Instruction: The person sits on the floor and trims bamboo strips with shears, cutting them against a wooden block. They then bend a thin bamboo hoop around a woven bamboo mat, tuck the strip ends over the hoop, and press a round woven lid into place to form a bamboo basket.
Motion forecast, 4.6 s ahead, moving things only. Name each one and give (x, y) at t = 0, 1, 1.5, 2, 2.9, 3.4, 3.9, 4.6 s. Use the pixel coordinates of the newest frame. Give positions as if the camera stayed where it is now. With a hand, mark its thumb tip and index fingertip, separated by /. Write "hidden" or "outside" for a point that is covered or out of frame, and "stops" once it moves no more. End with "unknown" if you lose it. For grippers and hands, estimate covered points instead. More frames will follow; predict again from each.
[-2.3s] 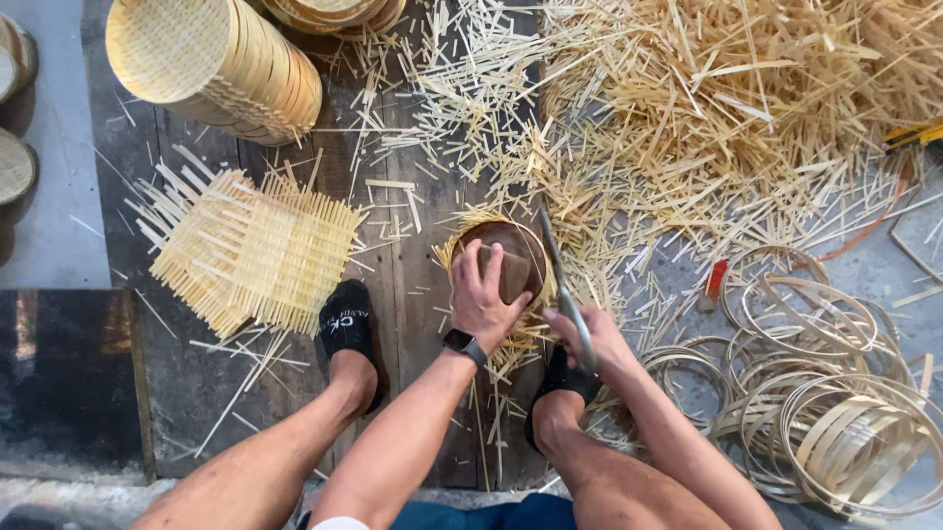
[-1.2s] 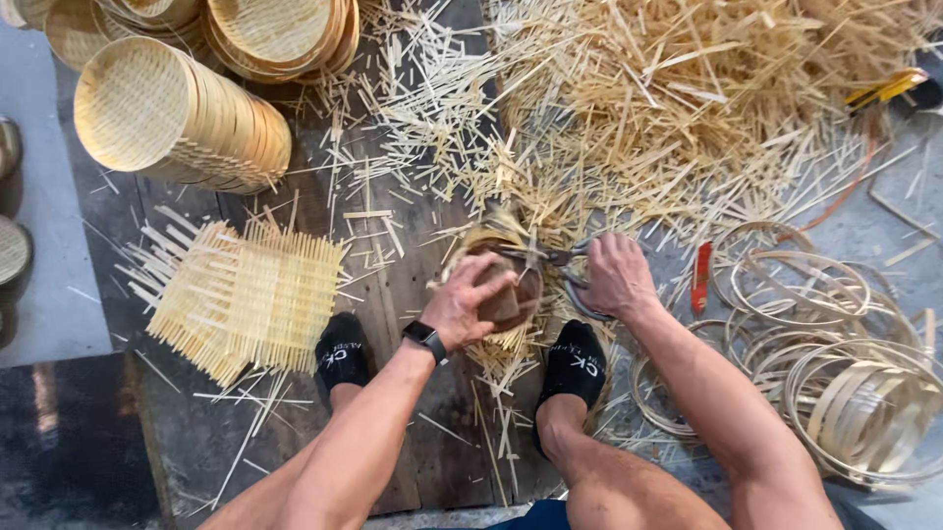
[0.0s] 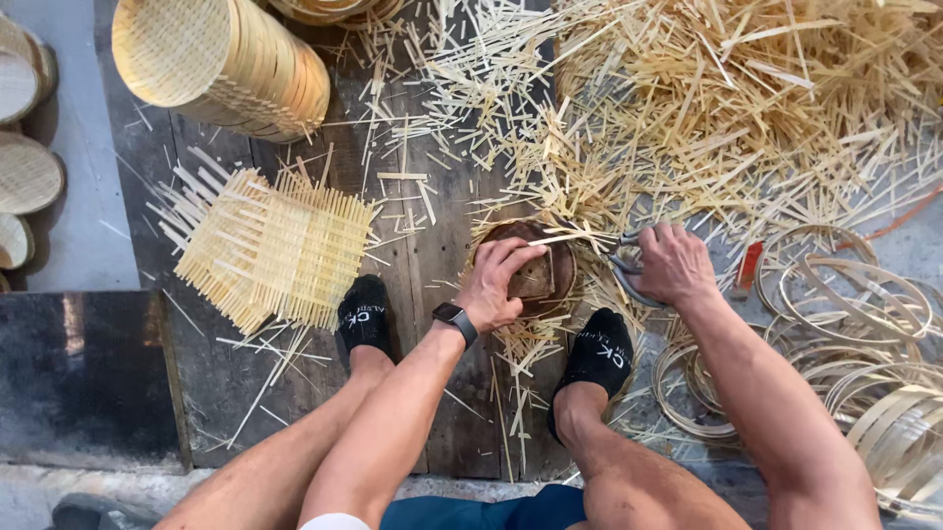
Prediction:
large metal shears: (616, 253) (607, 259) (598, 245) (603, 245) (679, 224) stops
left hand: (511, 301)/(540, 250) (529, 303)/(532, 236) (534, 300)/(530, 233) (518, 304)/(533, 243) (497, 226)/(489, 223) (512, 231)/(504, 228) (482, 280)/(477, 270) (486, 288)/(489, 284)
right hand: (626, 263)/(650, 240) (610, 266)/(644, 236) (616, 257)/(627, 230) (620, 252)/(640, 242) (586, 276)/(596, 269) (557, 264)/(561, 265) (564, 285)/(564, 288) (570, 274)/(574, 265)

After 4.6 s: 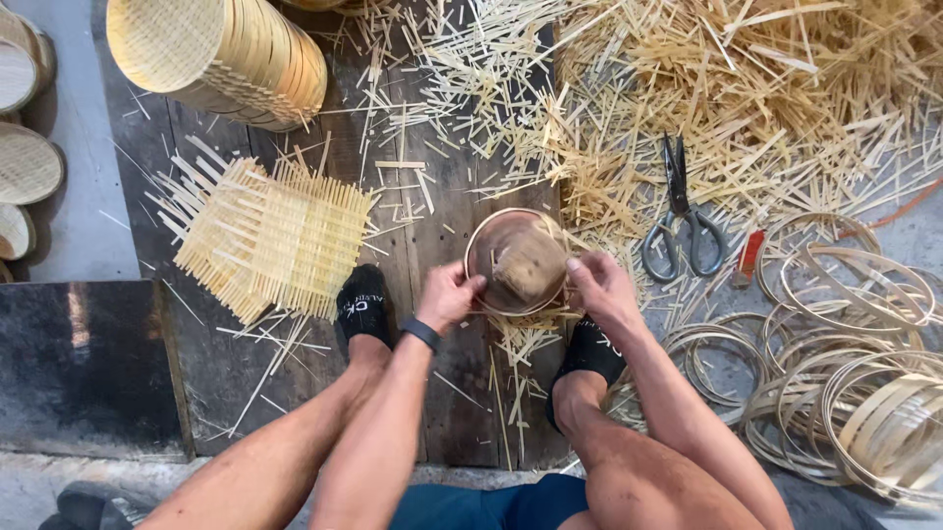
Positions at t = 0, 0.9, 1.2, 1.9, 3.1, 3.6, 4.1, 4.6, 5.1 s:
round wooden mold with block handle: (525, 262) (583, 298) (578, 305) (598, 293) (526, 252) (516, 249) hidden hidden hidden
shallow round bamboo basket: (517, 264) (476, 236) (486, 191) (164, 8) (163, 20) stops
square woven bamboo mat: (304, 240) (304, 240) (304, 240) (304, 240) (305, 223) (273, 215) (490, 262) (487, 258) (495, 274)
left hand: (486, 277)/(489, 273) (538, 265)/(504, 229) (499, 247)/(504, 230) (238, 77)/(243, 81) (375, 266)/(319, 228) (320, 240)/(308, 218) (489, 318)/(481, 271) (439, 263)/(431, 252) (372, 230)/(341, 212)
right hand: (570, 262)/(575, 254) (619, 297)/(585, 284) (609, 299)/(585, 292) (634, 286)/(609, 280) (585, 265)/(577, 267) (590, 259)/(579, 262) (553, 257)/(553, 241) (545, 255)/(561, 247) (829, 302)/(844, 302)

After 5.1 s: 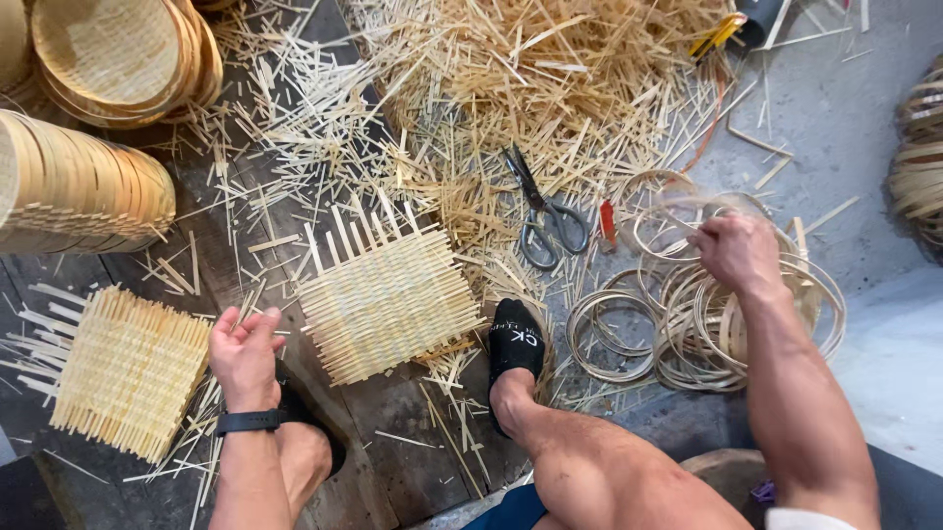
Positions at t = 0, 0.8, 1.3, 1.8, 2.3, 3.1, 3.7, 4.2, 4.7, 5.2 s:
thin bamboo hoop: (687, 231) (458, 224) (456, 356) (454, 348) (418, 304) (421, 317) (413, 284) (399, 282) (413, 280) (408, 282)
left hand: (274, 314)/(238, 308) (421, 278)/(428, 256) (352, 275)/(377, 278) (324, 255)/(364, 315) (308, 261)/(337, 269) (337, 259)/(336, 290) (321, 268)/(346, 288) (309, 274)/(333, 285) (367, 295)/(358, 293) (363, 296)/(355, 292)
right hand: (685, 238)/(696, 234) (456, 269)/(459, 239) (380, 301)/(382, 289) (382, 307)/(368, 298) (452, 206)/(434, 230) (438, 227)/(469, 267) (467, 210)/(463, 246) (448, 239)/(439, 238) (452, 255)/(455, 242) (448, 256)/(449, 248)

